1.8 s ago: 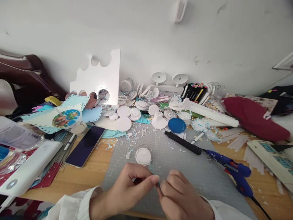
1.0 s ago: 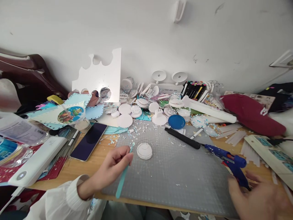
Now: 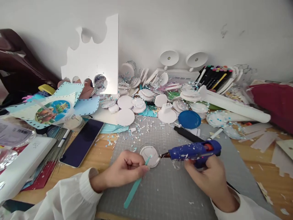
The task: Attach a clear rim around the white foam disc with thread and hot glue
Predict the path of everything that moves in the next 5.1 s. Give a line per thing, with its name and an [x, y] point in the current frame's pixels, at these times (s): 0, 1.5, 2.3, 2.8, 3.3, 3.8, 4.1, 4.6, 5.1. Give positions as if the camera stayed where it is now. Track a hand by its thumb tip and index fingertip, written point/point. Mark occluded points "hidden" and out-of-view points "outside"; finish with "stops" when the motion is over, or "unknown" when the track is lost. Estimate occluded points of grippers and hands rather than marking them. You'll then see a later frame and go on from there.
teal tweezers: [136, 185] [137, 190] [135, 200] [149, 210] [181, 199] [215, 156] [205, 143] [203, 153] [203, 164]
blue hot glue gun: [196, 152] [198, 162] [238, 171] [268, 178] stops
white foam disc with clear rim: [150, 156] [150, 156] [150, 156] [150, 156] [150, 156] [150, 156] [149, 156] [158, 166] [161, 170]
left hand: [150, 168]/[132, 175] [149, 178]/[130, 180] [150, 176]/[136, 189] [160, 178]/[151, 198] [180, 162]/[159, 179] [159, 156]/[157, 143] [152, 176]/[148, 142] [153, 177]/[158, 156] [154, 181]/[157, 166]
right hand: [188, 154]/[193, 163] [183, 160]/[187, 159] unknown

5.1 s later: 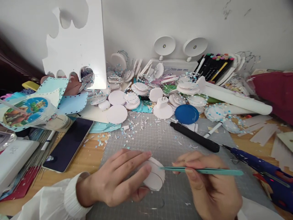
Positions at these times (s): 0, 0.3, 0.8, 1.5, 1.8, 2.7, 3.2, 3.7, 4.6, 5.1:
teal tweezers: [202, 170] [205, 174] [202, 167] [210, 181] [215, 179] [202, 175] [200, 172] [193, 165] [197, 144] [185, 157]
white foam disc with clear rim: [154, 174] [154, 174] [154, 174] [155, 176] [155, 176] [154, 174] [154, 174] [153, 175] [151, 191] [150, 196]
left hand: [146, 187]/[149, 171] [147, 187]/[149, 171] [146, 181]/[145, 168] [142, 181]/[144, 183] [143, 183]/[141, 182] [141, 181]/[143, 180] [141, 182]/[143, 179] [143, 182]/[145, 175] [141, 197]/[166, 178] [158, 167]/[155, 161]
right hand: [188, 167]/[187, 168] [188, 169]/[189, 170] [190, 163]/[189, 163] [192, 175]/[191, 171] [199, 169]/[198, 168] [189, 169]/[189, 169] [187, 168]/[187, 167] [184, 164]/[187, 164] [196, 143]/[194, 140] [185, 161]/[184, 158]

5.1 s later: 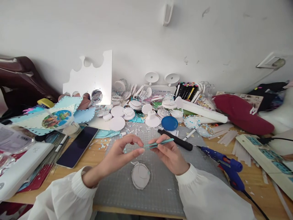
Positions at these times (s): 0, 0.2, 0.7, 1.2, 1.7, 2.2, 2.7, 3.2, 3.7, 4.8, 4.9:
teal tweezers: [159, 143] [158, 144] [155, 150] [171, 138] [161, 144] [156, 146] [167, 135] [162, 136] [156, 143] [168, 160] [164, 159]
white foam disc with clear rim: [141, 175] [141, 175] [141, 175] [141, 175] [141, 175] [141, 175] [141, 175] [140, 180] [130, 160] [140, 177] [140, 177]
torn white scrap: [135, 163] [135, 163] [135, 163] [135, 163] [135, 163] [135, 163] [135, 163] [143, 161] [145, 161] [158, 160] [153, 160]
left hand: [143, 149]/[142, 147] [143, 147]/[140, 149] [141, 155]/[136, 157] [114, 145]/[112, 153] [128, 154]/[125, 159] [141, 148]/[137, 152] [119, 138]/[113, 150] [131, 167]/[132, 174] [131, 151]/[123, 158] [141, 157]/[137, 165] [139, 160]/[142, 152]
right hand: [159, 145]/[159, 144] [157, 146]/[158, 145] [155, 152]/[156, 151] [169, 139]/[168, 139] [159, 145]/[159, 144] [156, 149]/[157, 147] [167, 135]/[166, 135] [163, 134]/[162, 135] [151, 146]/[149, 146] [159, 159]/[155, 168] [153, 157]/[153, 173]

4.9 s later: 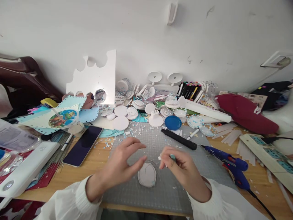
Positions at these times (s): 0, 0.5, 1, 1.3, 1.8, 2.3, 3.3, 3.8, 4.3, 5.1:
teal tweezers: [172, 157] [166, 170] [160, 177] [160, 165] [165, 136] [147, 141] [167, 139] [168, 142] [163, 150] [164, 149]
white foam disc with clear rim: [147, 175] [146, 177] [143, 168] [140, 156] [127, 144] [118, 131] [130, 142] [143, 151] stops
torn white scrap: [160, 158] hidden hidden hidden [122, 172] stops
left hand: [146, 158]/[148, 151] [146, 170]/[146, 173] unknown
right hand: [161, 155]/[161, 171] [153, 167]/[149, 182] [163, 172]/[152, 175] [157, 162]/[150, 166] [164, 126]/[154, 136] [139, 141]/[142, 141] [160, 136]/[162, 140] [165, 139]/[167, 144] [158, 148]/[160, 152] [158, 147]/[160, 150]

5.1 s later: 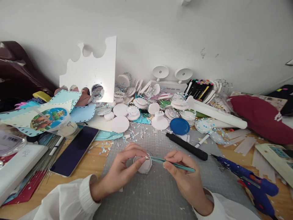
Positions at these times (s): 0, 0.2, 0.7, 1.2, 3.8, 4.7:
teal tweezers: [173, 164] [172, 164] [175, 162] [174, 163] [126, 175] [130, 193]
blue hot glue gun: [251, 180] [251, 180] [251, 180] [251, 180] [271, 172] [183, 162]
left hand: [146, 158]/[150, 161] [146, 159]/[149, 162] [147, 158]/[150, 161] [148, 159]/[151, 162] [137, 157]/[129, 169] [141, 177]/[123, 186]
right hand: [165, 161]/[168, 165] [164, 162]/[167, 167] [169, 160]/[172, 164] [167, 162]/[170, 166] [235, 165]/[260, 188] [172, 165]/[172, 161]

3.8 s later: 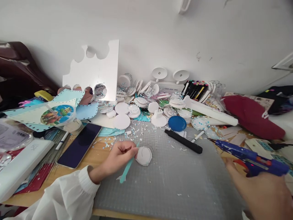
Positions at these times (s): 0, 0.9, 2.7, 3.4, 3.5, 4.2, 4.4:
teal tweezers: [129, 164] [133, 178] [137, 189] [184, 168] [191, 153] [184, 155] [183, 158]
blue hot glue gun: [255, 159] [180, 153] [233, 162] stops
white foam disc with clear rim: [144, 156] [144, 156] [144, 156] [144, 156] [144, 156] [146, 160] [145, 162]
left hand: [139, 148]/[132, 160] [142, 166]/[127, 174] [145, 164]/[142, 183] [154, 149]/[154, 153] [156, 170]/[155, 142] [148, 177]/[148, 141] [149, 180]/[145, 141]
right hand: [226, 156]/[245, 173] [170, 157]/[170, 153] [225, 168]/[241, 172] [170, 158]/[168, 160] [176, 149]/[180, 147] [176, 154]/[178, 155] [173, 158]/[173, 157]

